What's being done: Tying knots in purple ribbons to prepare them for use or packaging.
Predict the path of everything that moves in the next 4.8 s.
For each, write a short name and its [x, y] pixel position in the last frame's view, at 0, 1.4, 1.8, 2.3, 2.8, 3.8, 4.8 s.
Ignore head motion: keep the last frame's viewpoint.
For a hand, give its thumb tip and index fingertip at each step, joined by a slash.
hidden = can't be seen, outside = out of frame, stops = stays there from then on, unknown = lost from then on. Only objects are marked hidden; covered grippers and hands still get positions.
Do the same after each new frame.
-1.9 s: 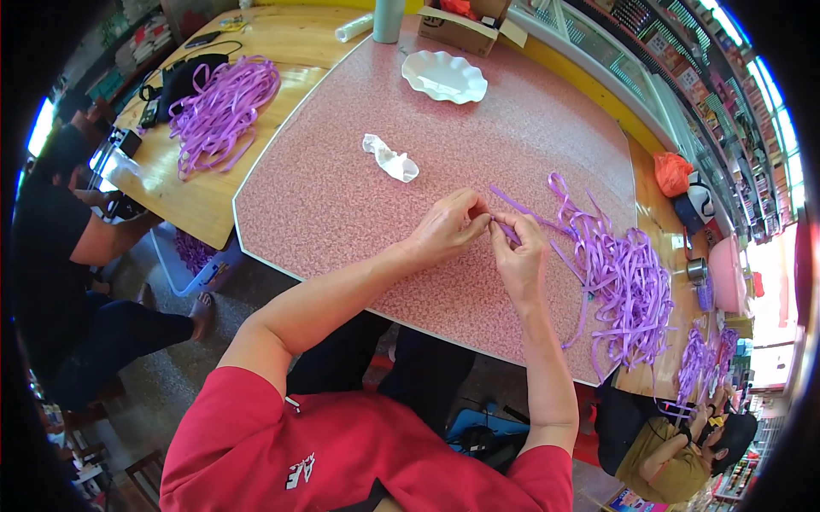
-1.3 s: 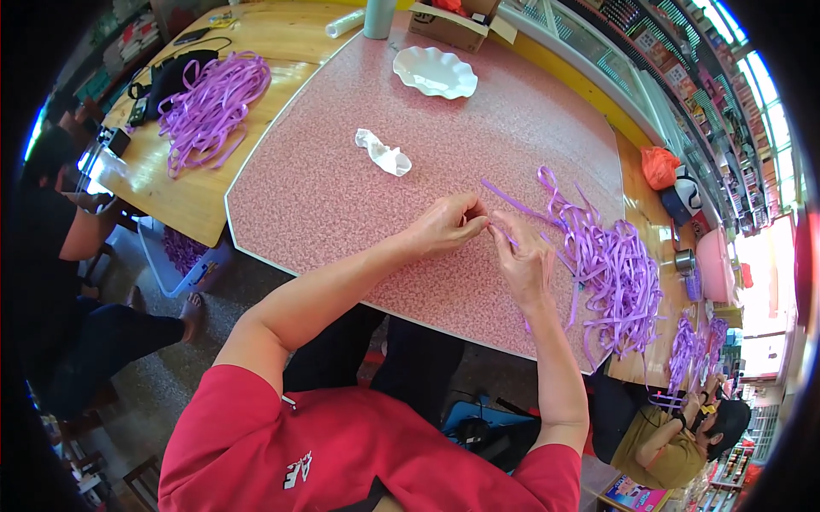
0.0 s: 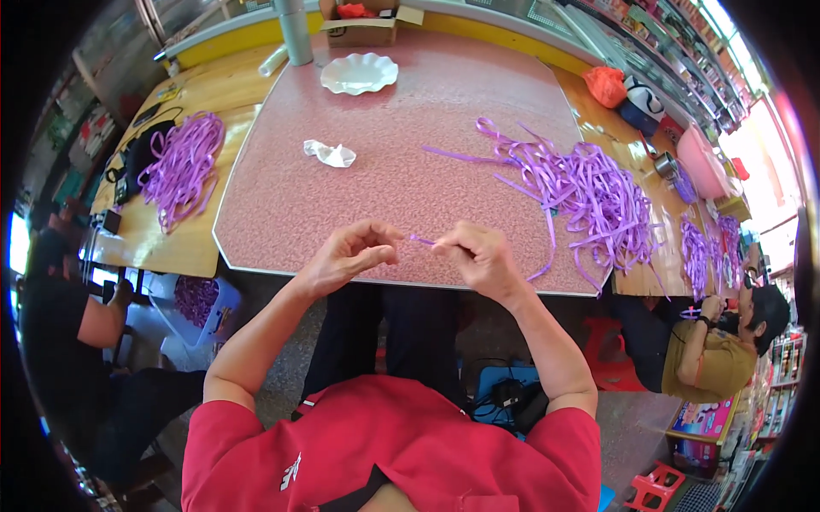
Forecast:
purple ribbon: [424, 241] [459, 226] [494, 237] [494, 245] [493, 243] [510, 242] [496, 246]
left hand: [390, 255]/[397, 244] [324, 227]/[323, 228] [397, 234]/[398, 236] [374, 228]/[378, 236] [374, 233]/[381, 238] [378, 246]/[380, 248] [388, 249]/[391, 242]
right hand: [439, 251]/[437, 250] [609, 210]/[603, 210] [415, 235]/[413, 195] [399, 240]/[398, 231] [398, 245]/[398, 239] [411, 247]/[413, 240] [405, 225]/[408, 240]

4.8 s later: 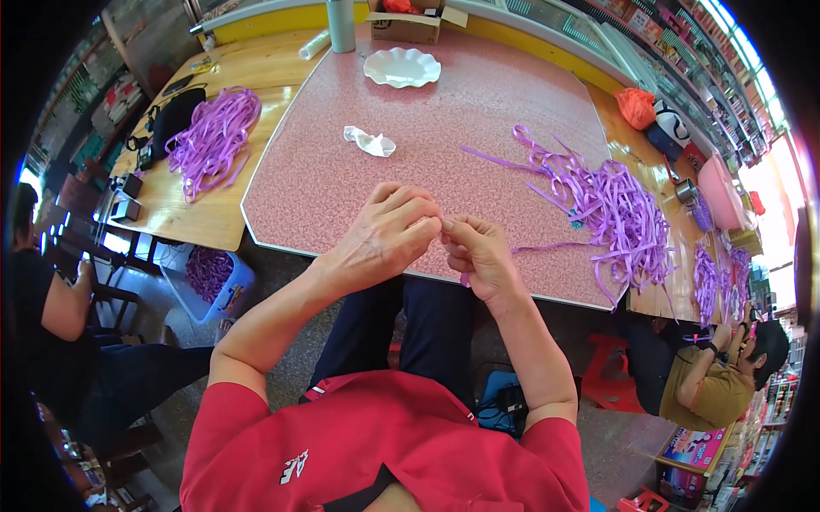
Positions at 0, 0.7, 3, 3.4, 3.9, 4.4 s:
purple ribbon: [532, 248] [530, 249] [540, 248] [542, 246] [547, 244] [551, 241]
left hand: [427, 239]/[432, 233] [434, 233]/[434, 225] [436, 219]/[440, 213] [440, 219]/[437, 209] [446, 228]/[443, 217] [446, 227]/[441, 220]
right hand: [445, 218]/[446, 233] [448, 215]/[443, 220] [460, 220]/[455, 216] [455, 221]/[455, 217] [458, 228]/[458, 222] [460, 231]/[461, 216]

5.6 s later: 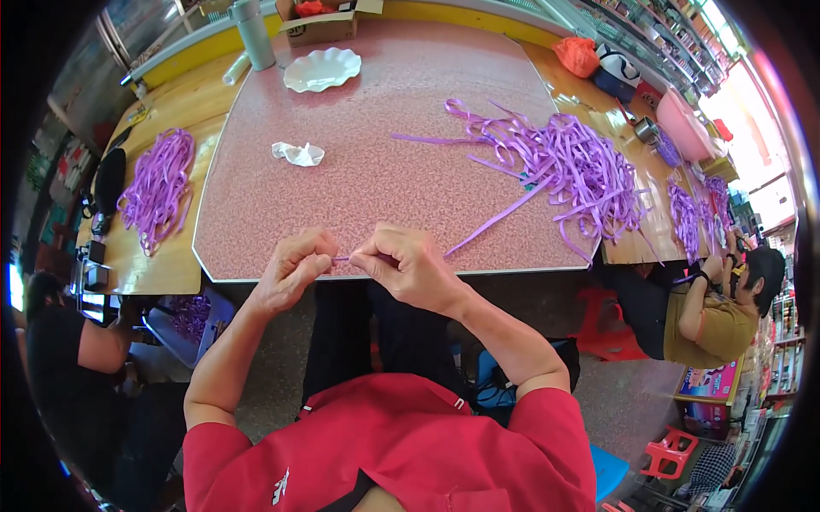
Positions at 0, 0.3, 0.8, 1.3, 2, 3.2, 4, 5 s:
purple ribbon: [474, 234] [435, 257] [494, 226] [422, 262] [385, 227] [383, 199] [320, 300] [393, 202]
left hand: [327, 263]/[323, 265] [300, 236]/[295, 212] [421, 267]/[435, 238] [318, 255]/[320, 247] [187, 212]/[192, 228] [374, 228]/[376, 251] [399, 211]/[426, 218] [239, 194]/[254, 178]
right hand: [364, 261]/[366, 257] [448, 227]/[440, 211] [434, 259]/[431, 248] [458, 271]/[457, 268] [561, 224]/[560, 226] [384, 210]/[380, 194] [439, 220]/[427, 197] [608, 207]/[604, 199]

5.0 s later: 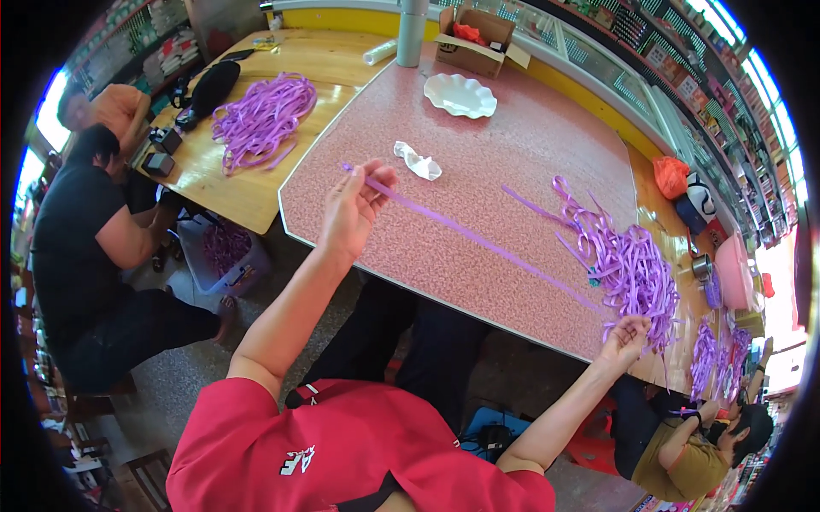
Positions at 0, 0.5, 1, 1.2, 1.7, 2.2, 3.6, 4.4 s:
purple ribbon: [487, 244] [492, 287] [496, 292] [497, 293] [507, 300] stops
left hand: [355, 168]/[373, 161] [482, 244]/[493, 253] [490, 265]/[488, 266] [488, 256]/[488, 261] [494, 270]/[498, 272] [497, 276]/[499, 280] [489, 262]/[492, 267] [494, 277]/[495, 275]
right hand: [647, 322]/[647, 314] [509, 253]/[508, 242] [498, 256]/[498, 248] [502, 260]/[504, 253] [512, 276]/[513, 266] [516, 278]/[514, 275] [514, 274]/[514, 251] [510, 282]/[511, 271]

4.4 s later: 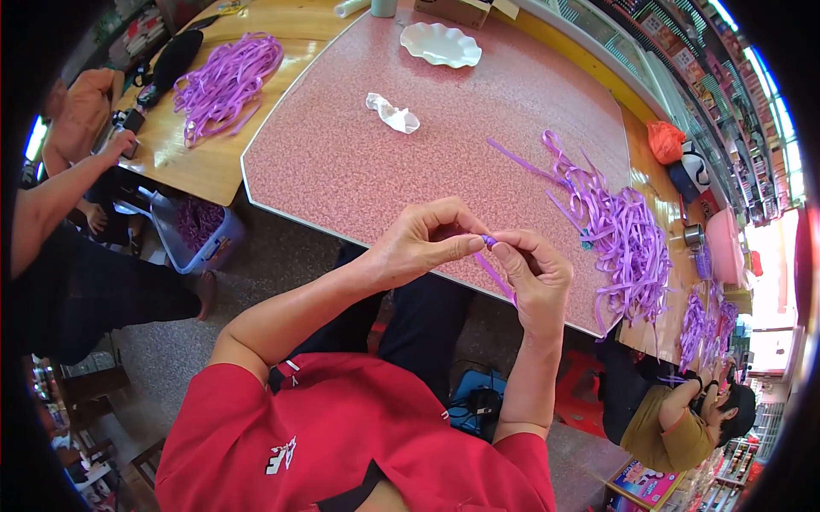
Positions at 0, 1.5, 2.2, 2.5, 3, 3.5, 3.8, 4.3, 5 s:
purple ribbon: [496, 276] [487, 264] [491, 252] [489, 257] [461, 225] [485, 255] [482, 255] [472, 242] [492, 261]
left hand: [480, 244]/[482, 242] [484, 228]/[490, 223] [488, 256]/[490, 248] [485, 264]/[492, 250] [486, 268]/[485, 265] [487, 255]/[494, 256] [484, 280]/[475, 263] [479, 283]/[476, 278] [491, 265]/[489, 255]
right hand: [499, 249]/[500, 236] [506, 244]/[511, 233] [498, 259]/[507, 250] [493, 265]/[502, 253] [494, 268]/[501, 259] [494, 261]/[500, 251] [481, 277]/[498, 263] [483, 289]/[492, 280] [499, 268]/[511, 254]

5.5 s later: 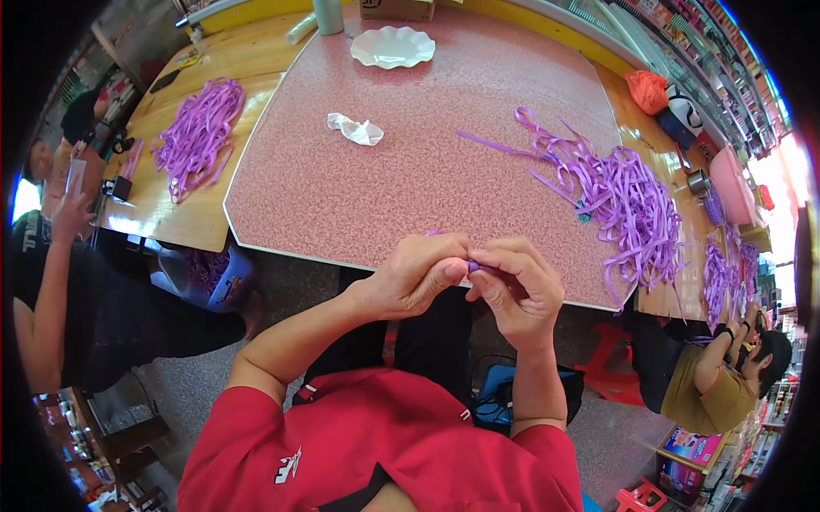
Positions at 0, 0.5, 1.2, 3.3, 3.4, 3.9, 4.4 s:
purple ribbon: [473, 266] [466, 262] [488, 294] [499, 238] stops
left hand: [462, 270]/[463, 273] [461, 271]/[452, 274] [450, 232]/[451, 237] [429, 141]/[436, 127] [430, 140]/[440, 123] [437, 141]/[450, 119] [443, 136]/[448, 104]
right hand: [474, 273]/[477, 258] [467, 278]/[471, 268] [475, 237]/[469, 226] [507, 218]/[507, 212] [509, 218]/[508, 211] [522, 207]/[520, 201] [453, 141]/[450, 128]

